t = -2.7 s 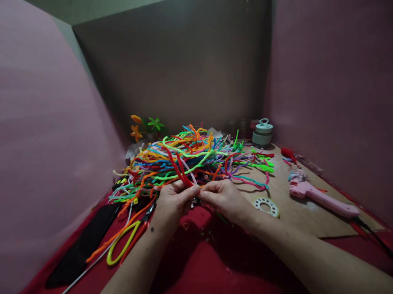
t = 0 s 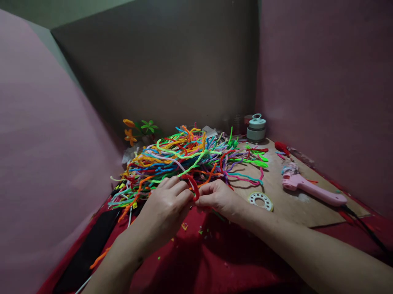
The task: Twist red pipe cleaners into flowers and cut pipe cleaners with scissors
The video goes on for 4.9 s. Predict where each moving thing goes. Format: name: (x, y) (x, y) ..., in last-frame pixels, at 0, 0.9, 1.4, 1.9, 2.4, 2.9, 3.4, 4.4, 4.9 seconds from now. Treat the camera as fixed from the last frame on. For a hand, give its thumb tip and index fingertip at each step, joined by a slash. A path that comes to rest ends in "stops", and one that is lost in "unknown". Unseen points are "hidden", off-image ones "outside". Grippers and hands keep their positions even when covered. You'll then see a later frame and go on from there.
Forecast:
red pipe cleaner: (194, 187) (192, 196) (198, 179) (198, 181) (198, 184) (196, 193) (198, 203) (200, 198) (200, 204)
left hand: (194, 201)/(191, 207) (188, 192)/(197, 187) (197, 184)/(194, 193) (194, 187)/(197, 187) (193, 189)/(195, 192) (194, 188)/(195, 191) (196, 187)/(193, 197) (196, 189)/(192, 197) (198, 189)/(195, 193)
right hand: (196, 205)/(198, 208) (196, 190)/(194, 194) (202, 191)/(199, 198) (200, 187)/(196, 190) (201, 186)/(195, 178) (197, 196)/(197, 201) (197, 199)/(202, 206) (194, 202)/(198, 209) (195, 203)/(198, 210)

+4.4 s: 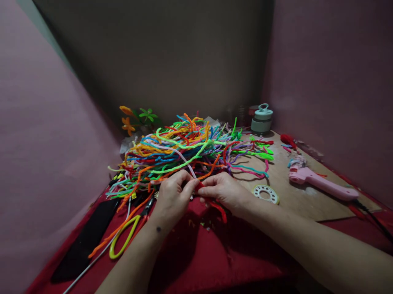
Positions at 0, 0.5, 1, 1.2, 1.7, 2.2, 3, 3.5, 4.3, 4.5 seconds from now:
red pipe cleaner: (202, 189) (203, 195) (201, 189) (201, 188) (202, 195) (211, 174) (220, 170) (211, 168) (203, 174) (204, 176)
left hand: (198, 180)/(194, 188) (200, 180)/(197, 184) (199, 179)/(199, 181) (200, 178)/(199, 184) (201, 178)/(199, 183) (217, 190)/(216, 202) (210, 188)/(209, 177) (206, 189)/(214, 187) (197, 181)/(198, 184) (198, 185)/(198, 190)
right hand: (197, 193)/(200, 201) (197, 195)/(200, 202) (200, 194)/(200, 201) (197, 192)/(199, 202) (193, 193)/(193, 203) (208, 164)/(206, 168) (217, 158)/(216, 158) (206, 173)/(207, 173) (203, 183)/(205, 182) (204, 185)/(208, 183)

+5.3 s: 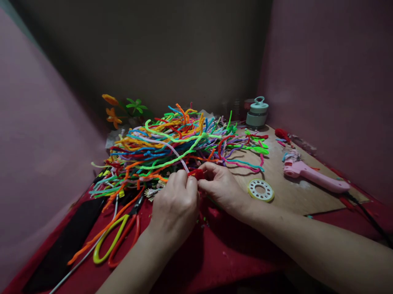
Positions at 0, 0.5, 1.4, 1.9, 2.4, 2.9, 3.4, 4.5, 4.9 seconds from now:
left hand: (192, 185)/(191, 192) (193, 186)/(192, 192) (196, 175)/(195, 182) (195, 184)/(197, 188) (198, 180)/(197, 170) (194, 185)/(198, 164) (183, 188)/(192, 174) (195, 185)/(191, 188) (199, 180)/(196, 191)
right hand: (200, 185)/(197, 179) (197, 180)/(187, 176) (196, 175)/(194, 177) (196, 174)/(196, 179) (198, 170)/(203, 176) (198, 171)/(199, 172) (201, 172)/(202, 171) (197, 176)/(200, 179) (197, 174)/(202, 182)

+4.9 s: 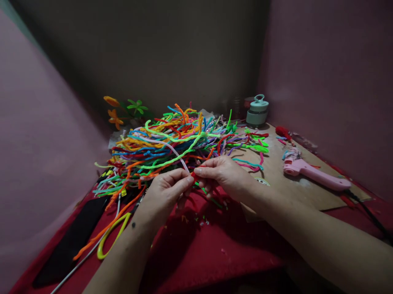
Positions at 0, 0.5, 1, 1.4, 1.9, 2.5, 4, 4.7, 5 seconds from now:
red pipe cleaner: (194, 176) (196, 175) (187, 163) (186, 164) (187, 165) (188, 166) (191, 167) (199, 175) (200, 174)
left hand: (196, 179)/(194, 189) (196, 181)/(193, 186) (186, 172)/(181, 175) (191, 175)/(187, 176) (191, 178)/(190, 174) (192, 179)/(192, 174) (196, 180)/(198, 174) (196, 184)/(196, 190) (192, 179)/(195, 179)
right hand: (195, 173)/(200, 181) (196, 166)/(199, 178) (192, 180)/(197, 186) (195, 170)/(194, 169) (193, 176)/(189, 176) (195, 176)/(191, 179) (192, 175)/(195, 169) (195, 165)/(200, 169) (197, 162)/(200, 167)

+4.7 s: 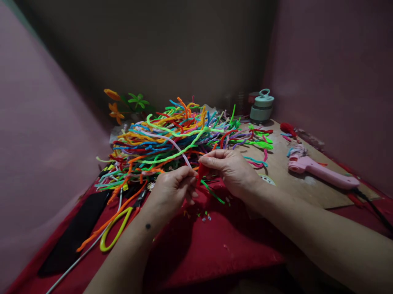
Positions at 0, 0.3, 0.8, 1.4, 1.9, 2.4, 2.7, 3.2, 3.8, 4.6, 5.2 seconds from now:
red pipe cleaner: (202, 170) (203, 169) (200, 169) (201, 171) (193, 161) (191, 167) (194, 173) (195, 177) (196, 183) (196, 186) (194, 182)
left hand: (198, 179)/(199, 186) (195, 175)/(197, 175) (202, 176)/(200, 180) (202, 179)/(202, 185) (200, 172)/(197, 175) (196, 169)/(195, 163) (194, 170)/(193, 173) (193, 174)/(192, 179) (196, 182)/(198, 187) (197, 185)/(200, 190) (195, 173)/(194, 181)
right hand: (199, 159)/(203, 164) (200, 157)/(203, 162) (200, 160)/(199, 166) (200, 162)/(204, 169) (195, 167)/(198, 172) (195, 175)/(197, 180) (195, 179)/(194, 184) (195, 186)/(193, 192) (199, 193)/(199, 195) (195, 200)/(196, 200) (195, 192)/(201, 192)

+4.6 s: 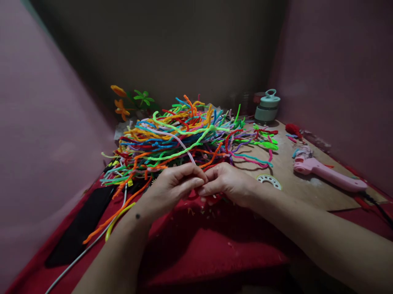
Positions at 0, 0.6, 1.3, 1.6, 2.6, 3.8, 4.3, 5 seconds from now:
red pipe cleaner: (201, 183) (199, 179) (201, 163) (199, 165) (201, 171) (198, 181) (198, 170) (209, 158)
left hand: (203, 182)/(205, 187) (201, 170)/(199, 178) (206, 175)/(203, 175) (206, 180)/(206, 172) (203, 170)/(206, 174) (200, 172)/(196, 180) (204, 171)/(201, 175) (204, 168)/(203, 167)
right hand: (200, 197)/(202, 197) (201, 189)/(206, 190) (201, 173)/(205, 176) (199, 175)/(206, 181) (203, 183)/(211, 185) (199, 191)/(208, 195) (199, 183)/(207, 187) (206, 158)/(210, 157)

